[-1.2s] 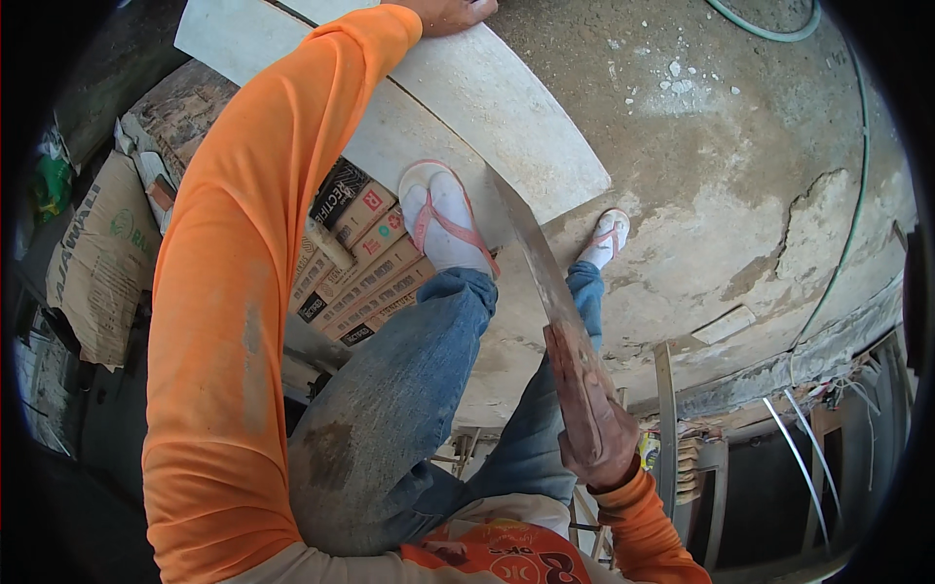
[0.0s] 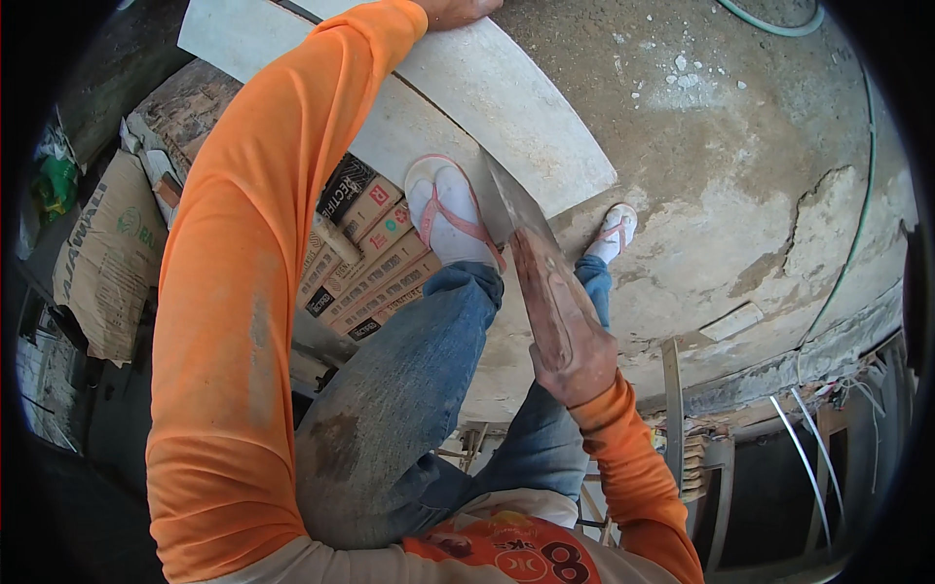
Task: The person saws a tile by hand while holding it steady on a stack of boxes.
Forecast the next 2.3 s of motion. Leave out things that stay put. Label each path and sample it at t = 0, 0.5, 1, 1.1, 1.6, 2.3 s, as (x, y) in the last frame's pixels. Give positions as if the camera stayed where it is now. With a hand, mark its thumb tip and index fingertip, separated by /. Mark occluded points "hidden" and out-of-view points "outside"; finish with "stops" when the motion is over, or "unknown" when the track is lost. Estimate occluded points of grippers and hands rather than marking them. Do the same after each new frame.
hand saw with wooden handle: (527, 241) (560, 289) (573, 308) (601, 361) (650, 319) (508, 295)
long white tile strip: (497, 91) (492, 81) (493, 85) (495, 85) (499, 39) (370, 335)
left hand: outside outside outside outside outside (328, 361)/(356, 361)
right hand: (556, 360)/(562, 300) (578, 390)/(583, 331) (579, 390)/(581, 338) (600, 429)/(607, 382) (657, 398)/(667, 356) (560, 363)/(555, 350)

